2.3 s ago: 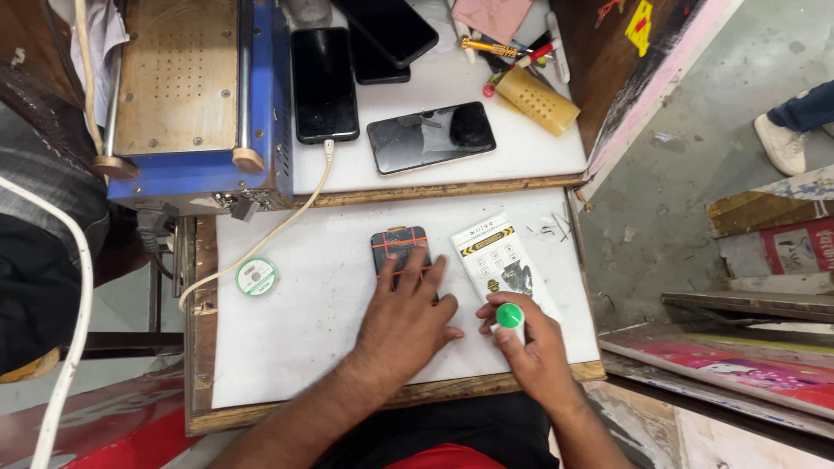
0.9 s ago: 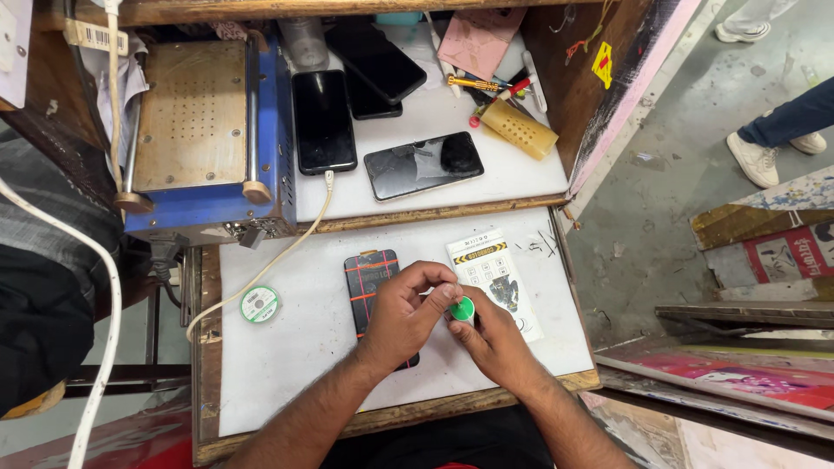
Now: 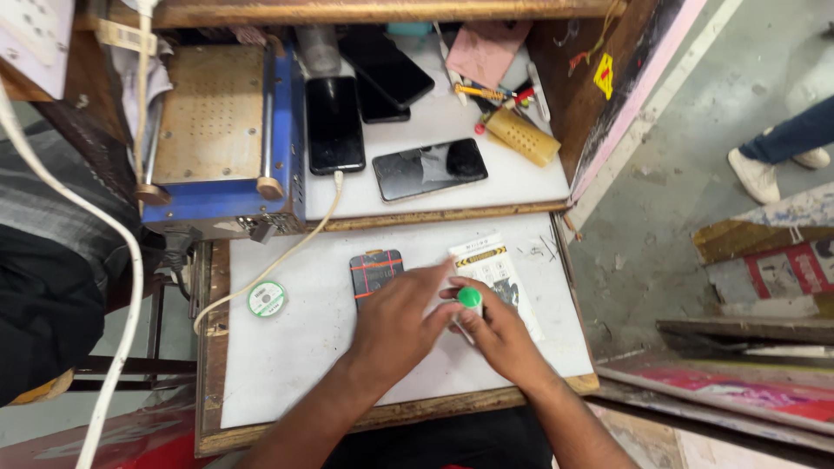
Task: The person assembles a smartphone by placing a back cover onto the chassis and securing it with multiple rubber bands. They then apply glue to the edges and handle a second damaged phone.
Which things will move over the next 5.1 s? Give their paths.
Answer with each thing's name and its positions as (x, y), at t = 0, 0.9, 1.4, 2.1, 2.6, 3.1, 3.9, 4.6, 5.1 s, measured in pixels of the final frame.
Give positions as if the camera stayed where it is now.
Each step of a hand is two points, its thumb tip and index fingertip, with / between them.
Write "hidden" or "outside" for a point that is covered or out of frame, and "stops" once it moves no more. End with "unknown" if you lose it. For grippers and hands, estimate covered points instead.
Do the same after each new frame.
black phone wrapped in red rubber bands: (383, 307) (383, 307) (391, 304) (473, 155) (511, 83) (484, 98) stops
white glue tube with green nozzle: (468, 306) (534, 161) stops
small green and white wire spool: (266, 298) (461, 468) (517, 317) (501, 331) (505, 322) (497, 325) (490, 332) (505, 343) (471, 410)
cracked phone with white marble back: (430, 168) (430, 168) (430, 168) (430, 168) (430, 168) (429, 169) (191, 149) stops
left hand: (443, 301)/(440, 267) outside/(468, 454) (422, 316)/(377, 268) (446, 202)/(478, 146) (475, 113)/(502, 74) (422, 219)/(410, 151) (207, 200)/(216, 154) (216, 218)/(208, 153) (446, 405)/(451, 387)
right hand: (464, 306)/(461, 276) (529, 201)/(554, 164) (501, 312)/(489, 300) (495, 317)/(477, 315) (495, 307)/(479, 307) (489, 311)/(473, 310) (484, 314)/(468, 313) (517, 327)/(485, 311) (483, 420)/(451, 344)

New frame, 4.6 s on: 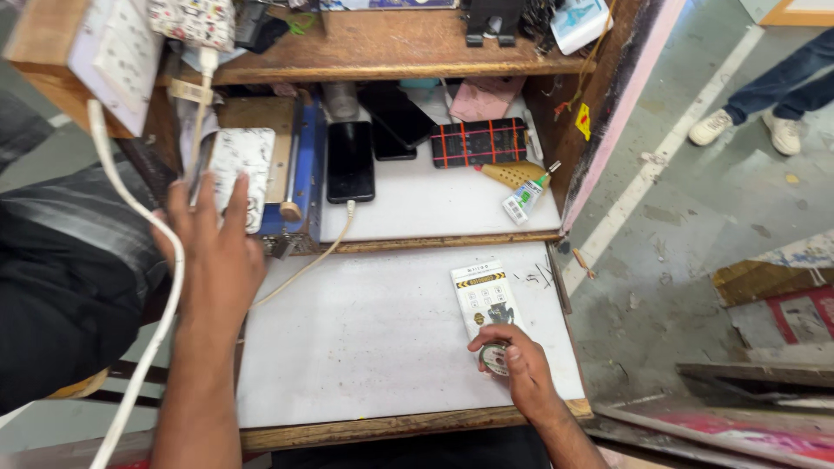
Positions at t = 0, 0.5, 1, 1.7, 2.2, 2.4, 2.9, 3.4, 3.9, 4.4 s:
small green and white wire spool: (495, 357) (460, 407) (340, 349) (309, 348) (300, 325) (304, 332) (316, 338) (316, 344) (320, 331) (320, 331)
cracked phone with white marble back: (237, 180) (230, 161) stops
white screen packet with yellow stripe: (489, 310) (489, 310) (477, 313) (354, 350) (281, 347) (267, 342) stops
left hand: (249, 243)/(247, 190) (442, 417)/(446, 398) (347, 362)/(338, 339) (310, 362)/(299, 339) (301, 340)/(293, 317) (307, 343)/(302, 322) (319, 353)/(313, 331) (319, 355)/(315, 335) (336, 319)/(330, 291) (270, 164)/(260, 132)
right hand: (509, 346)/(483, 333) (472, 425)/(448, 360) (485, 375)/(465, 348) (411, 394)/(370, 385) (334, 443)/(306, 397) (381, 456)/(361, 402) (449, 374)/(439, 318) (435, 344)/(432, 296) (451, 327)/(438, 306) (465, 302)/(453, 291)

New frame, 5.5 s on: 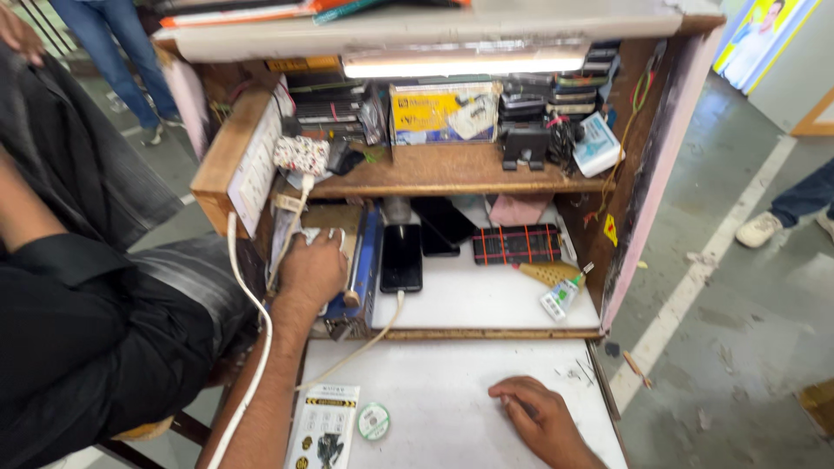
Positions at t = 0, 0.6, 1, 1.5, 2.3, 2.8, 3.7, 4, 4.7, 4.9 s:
right hand: (509, 404)/(497, 394) (511, 403)/(499, 393) (510, 405)/(496, 395) (507, 405)/(494, 396) (528, 389)/(512, 388) (534, 384)/(524, 400) (541, 389)/(525, 370) (544, 391)/(537, 397) (522, 388)/(518, 381) (522, 390)/(518, 380)

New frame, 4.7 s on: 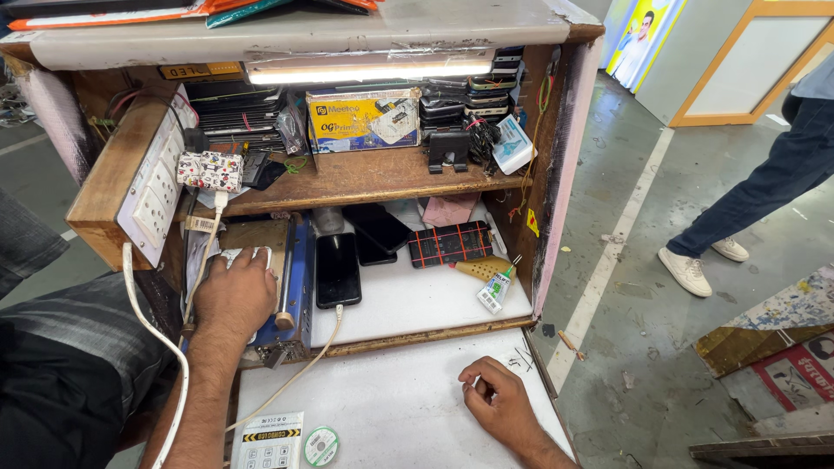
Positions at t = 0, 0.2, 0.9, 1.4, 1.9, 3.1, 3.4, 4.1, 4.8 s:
right hand: (468, 389)/(465, 382) (469, 390)/(464, 381) (464, 400)/(457, 393) stops

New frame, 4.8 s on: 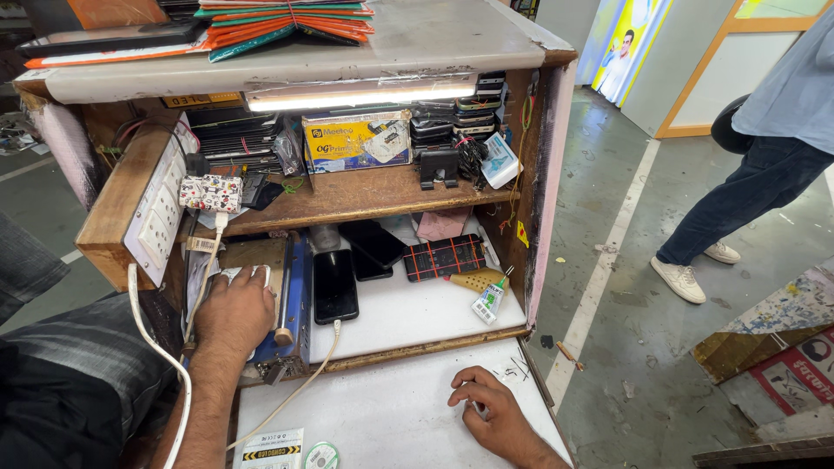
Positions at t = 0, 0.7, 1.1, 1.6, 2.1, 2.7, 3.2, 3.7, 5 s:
cracked phone with white marble back: (240, 304) (240, 304) (240, 304) (240, 304) (240, 304) (240, 304) (236, 310) (230, 317) outside
left hand: (266, 294)/(258, 273) (266, 296)/(257, 274) (265, 298)/(257, 277) (266, 296)/(258, 276) (265, 296)/(257, 275) (264, 296)/(256, 274) (262, 308)/(252, 284) (256, 359)/(244, 326) outside
right hand: (469, 410)/(453, 405) (472, 414)/(455, 410) (469, 411)/(455, 407) (479, 391)/(472, 373) (473, 397)/(464, 382) (472, 402)/(461, 391) (470, 406)/(459, 393) (470, 408)/(457, 395) outside/(441, 447)

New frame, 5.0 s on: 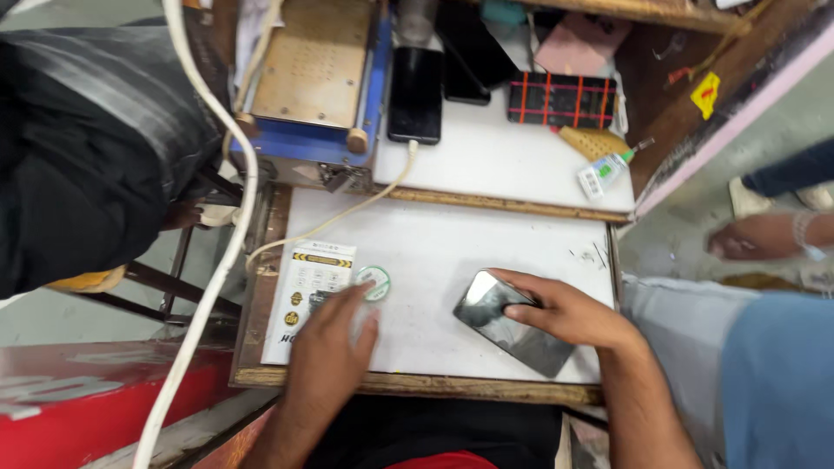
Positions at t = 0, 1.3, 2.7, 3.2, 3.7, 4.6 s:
small green and white wire spool: (373, 283) (462, 338) hidden hidden hidden hidden
cracked phone with white marble back: (516, 324) (511, 315) (511, 315) (511, 315) (492, 304) (500, 305)
left hand: (379, 316)/(369, 282) (443, 374)/(481, 337) (511, 281)/(498, 267) (465, 280)/(472, 271) (427, 318)/(442, 298) (450, 347)/(461, 299)
right hand: (509, 314)/(489, 275) (639, 361)/(611, 372) (566, 340)/(588, 358) (536, 350)/(547, 358) (528, 317)/(538, 320) (550, 320)/(551, 319)

